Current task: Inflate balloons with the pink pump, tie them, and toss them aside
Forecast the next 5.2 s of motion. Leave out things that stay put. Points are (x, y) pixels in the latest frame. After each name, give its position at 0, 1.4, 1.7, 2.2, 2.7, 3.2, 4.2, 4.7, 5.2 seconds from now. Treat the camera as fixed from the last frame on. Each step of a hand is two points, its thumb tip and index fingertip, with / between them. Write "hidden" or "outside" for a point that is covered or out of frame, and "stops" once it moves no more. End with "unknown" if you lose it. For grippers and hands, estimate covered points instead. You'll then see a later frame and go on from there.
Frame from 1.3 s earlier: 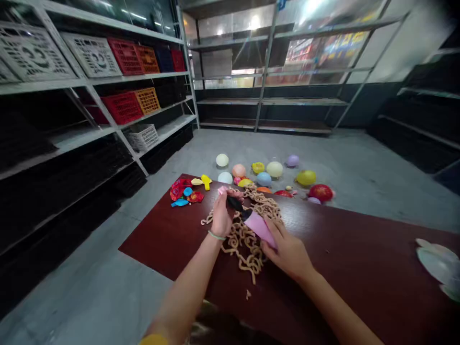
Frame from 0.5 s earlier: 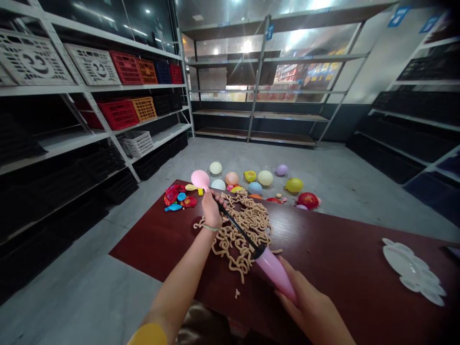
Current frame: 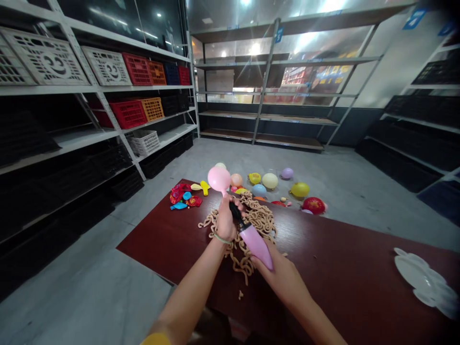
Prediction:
pink balloon: (219, 178) (200, 174) (204, 175) (212, 179) (204, 175) (200, 186) (194, 170) (214, 172) (213, 171)
pink hand pump: (252, 240) (252, 259) (252, 260) (254, 263) (250, 261) (257, 267) (271, 259) (251, 237) (267, 253)
left hand: (228, 193)/(231, 199) (214, 185)/(213, 191) (217, 186)/(217, 192) (221, 194)/(220, 199) (222, 193)/(223, 201) (213, 199)/(214, 207) (212, 186)/(214, 194) (225, 193)/(230, 202) unknown
right hand: (257, 257)/(259, 238) (261, 281)/(261, 254) (260, 279)/(260, 254) (263, 288)/(261, 257) (257, 280)/(258, 254) (271, 296)/(265, 259) (285, 281)/(280, 249) (258, 254)/(257, 228) (279, 272)/(276, 245)

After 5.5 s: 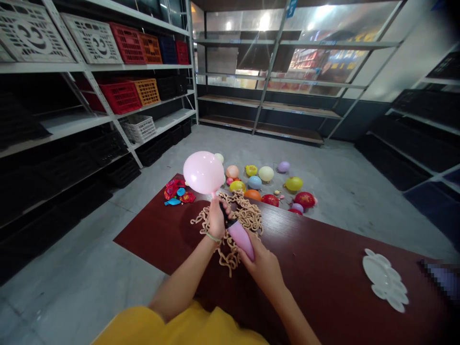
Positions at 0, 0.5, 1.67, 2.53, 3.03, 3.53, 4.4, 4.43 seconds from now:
pink balloon: (204, 172) (191, 171) (191, 173) (195, 171) (197, 171) (195, 167) stops
pink hand pump: (239, 235) (250, 253) (245, 242) (245, 246) (240, 242) (242, 241) (253, 251) (251, 249)
left hand: (215, 192)/(220, 200) (205, 186)/(208, 193) (207, 185)/(212, 194) (208, 188)/(211, 196) (208, 186)/(211, 195) (210, 185)/(212, 193) unknown
right hand: (243, 250)/(246, 229) (258, 271)/(258, 245) (251, 257)/(251, 235) (252, 261)/(253, 238) (247, 259)/(248, 235) (247, 256)/(247, 234) (261, 269)/(260, 244) (259, 266)/(258, 241)

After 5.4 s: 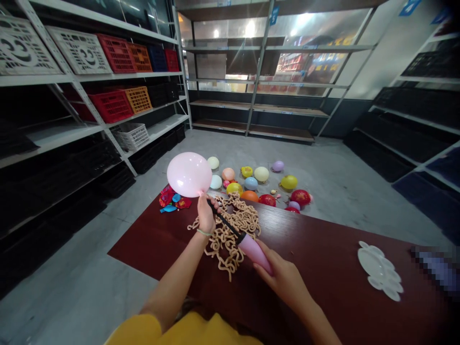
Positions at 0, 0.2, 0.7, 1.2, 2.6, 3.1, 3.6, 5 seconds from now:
pink balloon: (196, 174) (197, 174) (182, 171) (204, 175) (196, 183) (200, 178) (186, 172) (261, 188)
pink hand pump: (250, 247) (238, 237) (254, 257) (236, 238) (242, 243) (261, 230) (250, 226) hidden
right hand: (258, 263)/(256, 239) (242, 252)/(242, 229) (264, 276)/(261, 248) (241, 255)/(242, 230) (248, 261)/(249, 236) (271, 245)/(268, 227) (261, 238)/(257, 224) (238, 211)/(232, 205)

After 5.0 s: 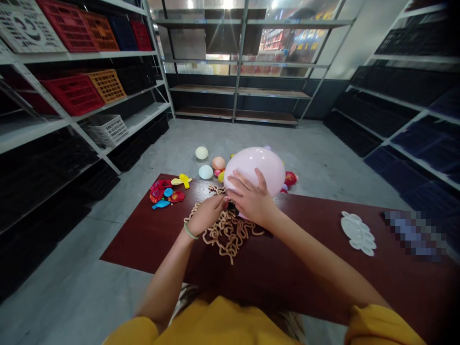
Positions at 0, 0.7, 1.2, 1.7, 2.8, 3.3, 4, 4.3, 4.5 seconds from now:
pink balloon: (255, 172) (247, 173) (193, 165) (216, 166) (267, 199) (263, 205) (253, 170) (231, 154) (233, 154)
short tan cord piece: hidden hidden hidden (237, 208) (223, 178) (224, 182) (225, 185) (226, 189) (225, 189)
left hand: (228, 198)/(226, 208) (219, 198)/(218, 203) (189, 192)/(190, 195) (197, 193)/(197, 194) (226, 198)/(229, 198) (225, 194)/(228, 194) (225, 180)/(226, 184) stops
right hand: (234, 197)/(228, 193) (231, 202)/(217, 197) (230, 217)/(229, 217) (235, 208)/(240, 210) (219, 172)/(217, 174) (224, 181)/(221, 182) (235, 188)/(231, 188) (227, 196)/(233, 188) (224, 196)/(230, 186)

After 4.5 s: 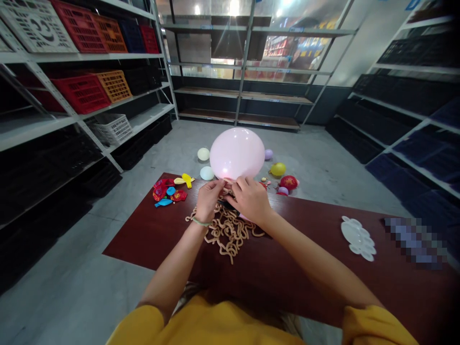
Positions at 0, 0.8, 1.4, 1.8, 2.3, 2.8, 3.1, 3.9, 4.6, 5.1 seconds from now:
pink balloon: (237, 155) (242, 165) (243, 177) (262, 201) (263, 202) (265, 208) (262, 213) (242, 166) (249, 193) (249, 195)
short tan cord piece: (228, 189) (231, 187) (239, 189) (241, 190) (242, 192) (234, 194) (228, 187) (220, 191) (222, 192) (220, 189)
left hand: (225, 180)/(228, 184) (227, 185)/(227, 190) (230, 189)/(231, 187) (235, 198)/(243, 189) (235, 201)/(238, 204) (242, 202)/(237, 212) (229, 186)/(232, 202) (226, 189)/(226, 191) (229, 192)/(225, 191) (222, 187)/(218, 187)
right hand: (227, 195)/(232, 186) (239, 196)/(241, 195) (254, 193)/(257, 197) (253, 184)/(254, 187) (251, 183)/(253, 191) (231, 185)/(231, 190) (236, 188)/(233, 182) (238, 185)/(235, 189) (229, 188)/(233, 190) (228, 189)/(229, 194)

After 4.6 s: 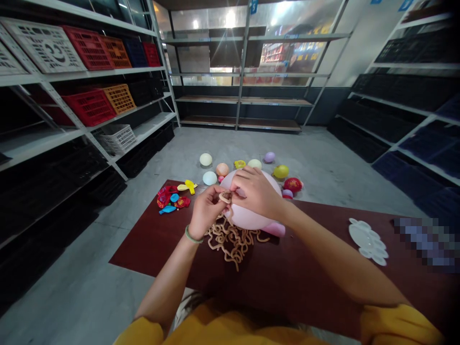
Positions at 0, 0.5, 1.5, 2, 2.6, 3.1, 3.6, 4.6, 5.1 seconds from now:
pink balloon: (251, 198) (251, 201) (262, 219) (259, 212) (254, 204) (251, 202) (246, 210) (249, 162) (272, 154)
short tan cord piece: (224, 198) (222, 195) (225, 201) (226, 201) (223, 201) (223, 199) (223, 195) (233, 204) hidden
left hand: (231, 198)/(227, 197) (224, 193)/(220, 193) (230, 198)/(224, 198) (230, 197)/(227, 197) (226, 193)/(222, 193) (226, 193)/(222, 195) (221, 190)/(216, 194) (239, 202)/(236, 202) (242, 200)/(244, 190)
right hand: (231, 193)/(235, 196) (229, 195)/(231, 199) (235, 198)/(236, 201) (237, 195)/(238, 197) (244, 190)/(240, 189) (239, 190)/(237, 194) (251, 194)/(247, 199) (275, 182)/(285, 160) (290, 174)/(308, 153)

